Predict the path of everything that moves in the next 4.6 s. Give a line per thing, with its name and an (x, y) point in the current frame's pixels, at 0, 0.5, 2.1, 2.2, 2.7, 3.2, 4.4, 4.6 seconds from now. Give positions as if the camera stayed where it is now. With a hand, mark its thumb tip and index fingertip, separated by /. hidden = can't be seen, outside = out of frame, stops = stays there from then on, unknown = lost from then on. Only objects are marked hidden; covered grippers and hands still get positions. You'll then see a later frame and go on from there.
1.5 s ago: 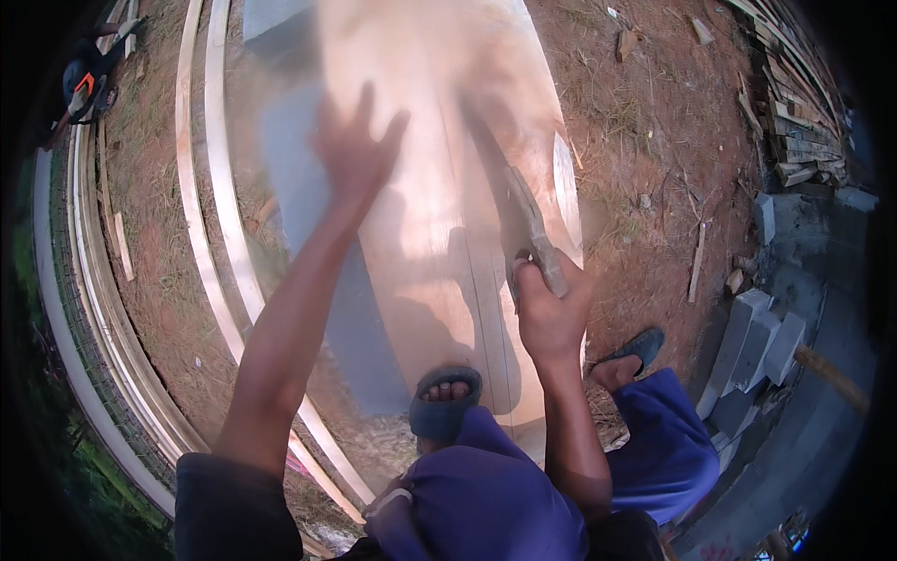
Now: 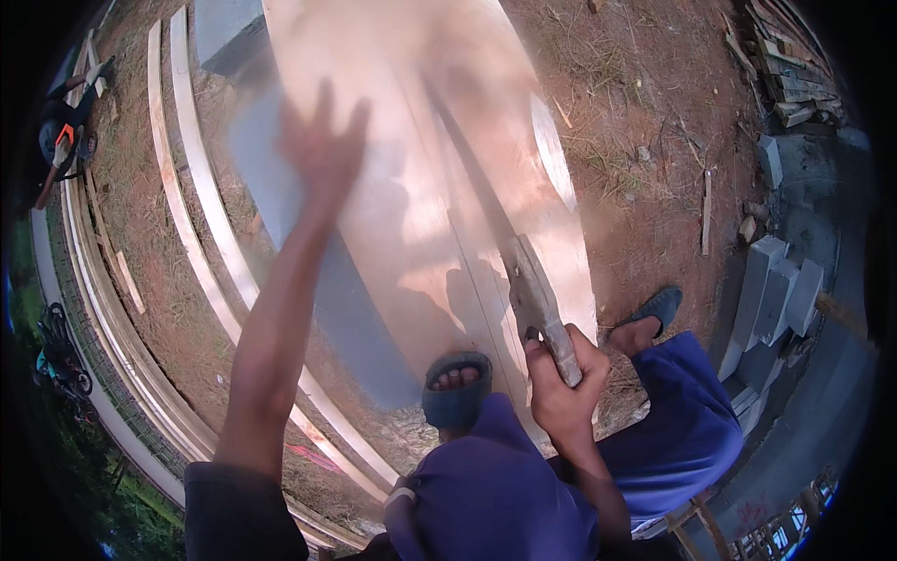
hand saw with wooden handle: (507, 238) (521, 246) (486, 173) (464, 106) (464, 98) (462, 119) (475, 167) (526, 277)
left hand: (368, 108)/(326, 82) (373, 102)/(329, 77) (379, 111)/(330, 83) (378, 110)/(329, 83) (382, 103)/(332, 76) (385, 102)/(334, 75) (375, 109)/(321, 80) (381, 109)/(325, 78)
right hand: (525, 328)/(528, 344) (535, 335)/(533, 346) (515, 268)/(523, 285) (494, 215)/(501, 234) (482, 176)/(484, 192) (495, 204)/(495, 218) (501, 256)/(505, 271) (548, 384)/(549, 395)

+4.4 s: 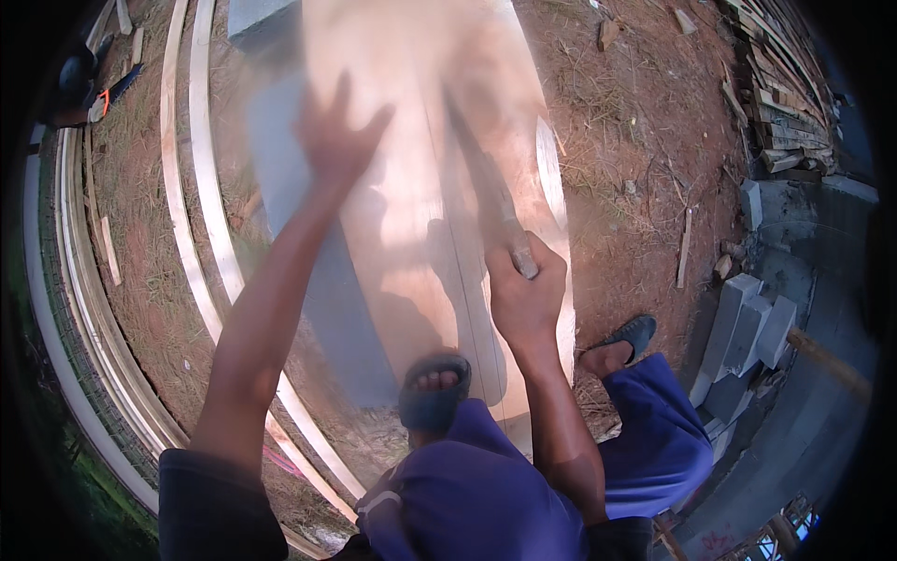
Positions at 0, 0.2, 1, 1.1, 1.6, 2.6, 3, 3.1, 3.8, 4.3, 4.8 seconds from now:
hand saw with wooden handle: (485, 180) (519, 286) (478, 129) (490, 196) (480, 174) (485, 134) (489, 184) (487, 127) (488, 239) (483, 205) (484, 202)
right hand: (499, 264)/(500, 278) (533, 387)/(534, 397) (485, 184)/(486, 202) (504, 275)/(505, 290) (492, 248)/(497, 267) (478, 196)/(484, 214) (496, 262)/(497, 277) (485, 197)/(487, 216) (504, 338)/(508, 350) (493, 298)/(497, 312) (493, 282)/(496, 298)

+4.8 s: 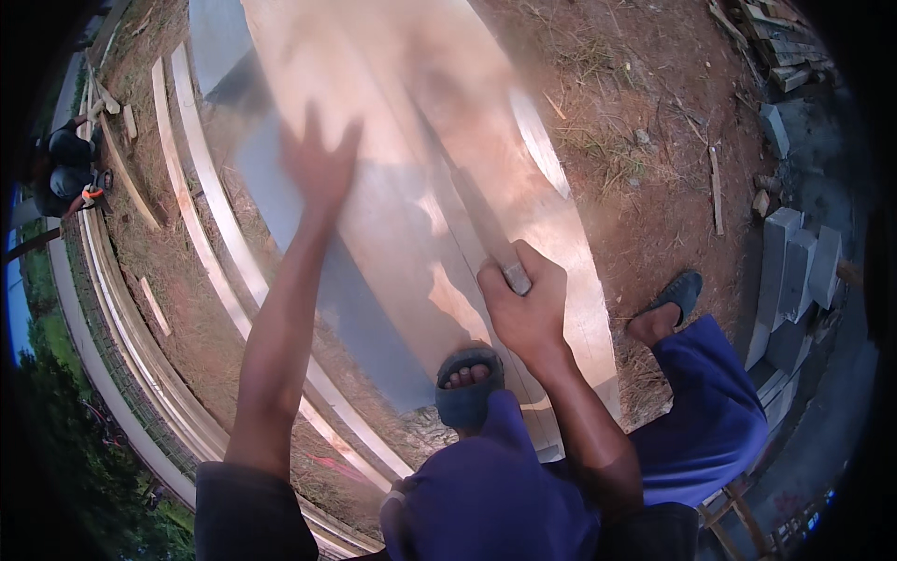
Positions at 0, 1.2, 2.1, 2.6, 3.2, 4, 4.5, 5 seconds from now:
hand saw with wooden handle: (465, 189) (526, 290) (471, 190) (473, 178) (490, 224) (501, 247) (510, 265) (515, 286)
right hand: (492, 270)/(500, 285) (545, 381)/(559, 399) (497, 278)/(508, 294) (495, 257)/(507, 276) (521, 319)/(532, 333) (526, 337)/(535, 353) (534, 359)/(547, 378) (540, 383)/(546, 393)

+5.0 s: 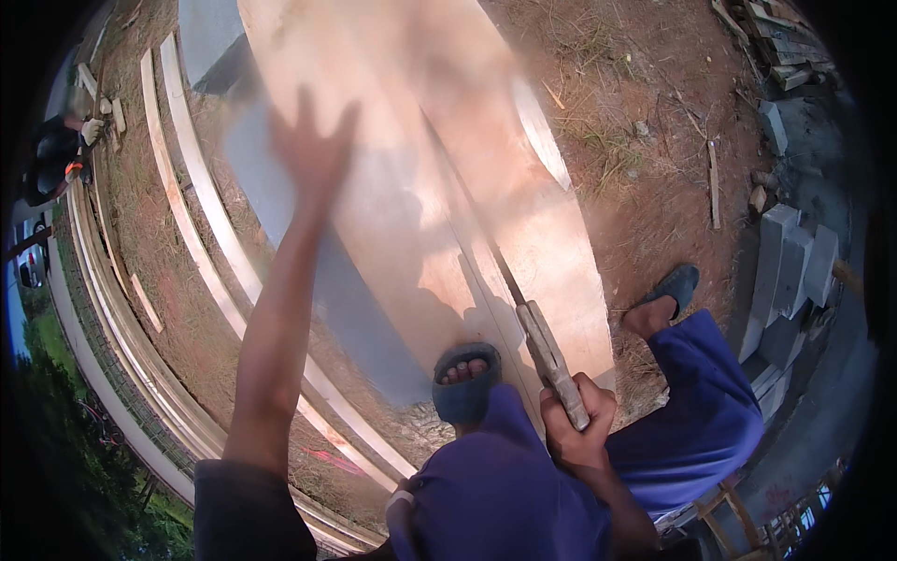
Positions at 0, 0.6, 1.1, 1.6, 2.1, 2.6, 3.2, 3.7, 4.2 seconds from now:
hand saw with wooden handle: (509, 278) (468, 209) (487, 240) (498, 267) (516, 306) (523, 305) (490, 251) (502, 284) (517, 300)
right hand: (536, 377)/(543, 386) (502, 297)/(513, 308) (517, 331)/(526, 342) (532, 366)/(539, 379) (551, 411)/(564, 424) (554, 412)/(564, 422) (522, 340)/(531, 353) (531, 382)/(541, 392) (551, 402)/(559, 411)

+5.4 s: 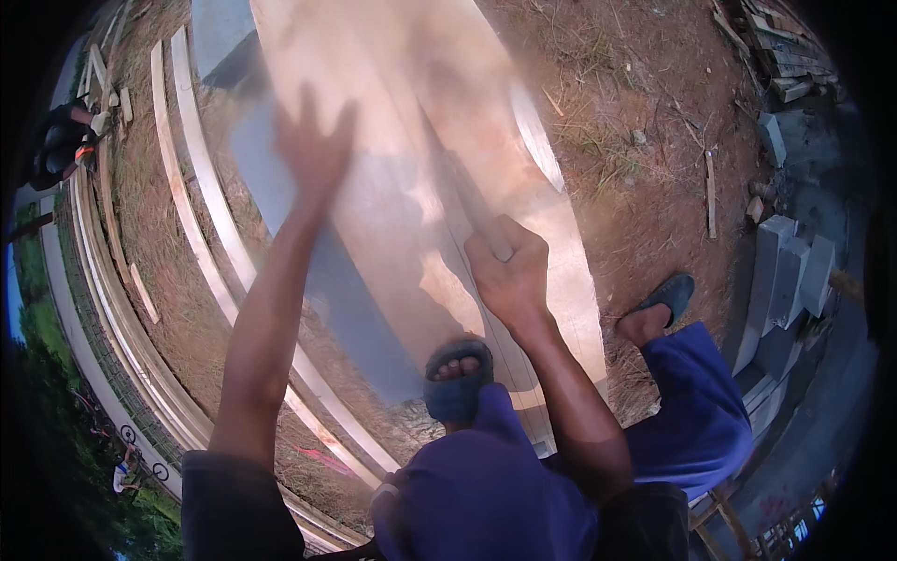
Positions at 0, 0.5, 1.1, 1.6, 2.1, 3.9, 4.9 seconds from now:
hand saw with wooden handle: (462, 182) (453, 194) (462, 209) (480, 212) (467, 191) (487, 290) (478, 246)
right hand: (481, 258)/(488, 272) (486, 279)/(493, 290) (469, 273)/(484, 283) (483, 274)/(492, 277) (490, 273)/(496, 285) (515, 368)/(525, 379) (505, 328)/(514, 338)

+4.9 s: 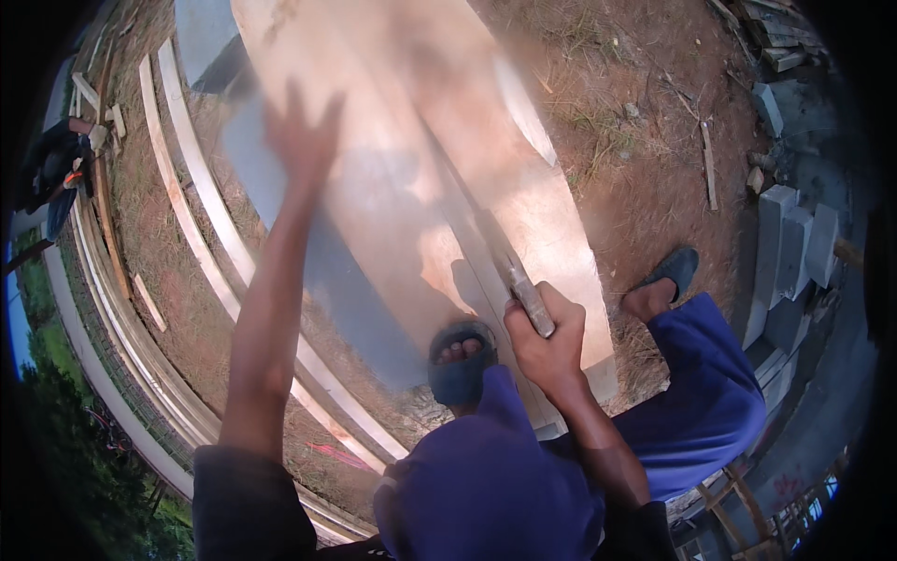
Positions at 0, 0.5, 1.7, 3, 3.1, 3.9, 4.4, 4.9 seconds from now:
hand saw with wooden handle: (484, 222) (477, 204) (526, 304) (474, 182) (482, 196) (514, 289) (518, 283) (531, 333)
right hand: (515, 305)/(523, 316) (506, 279)/(513, 289) (560, 401)/(572, 418) (494, 259)/(501, 272) (503, 272)/(512, 285) (548, 385)/(558, 399) (550, 385)/(563, 403) (552, 419)/(562, 426)

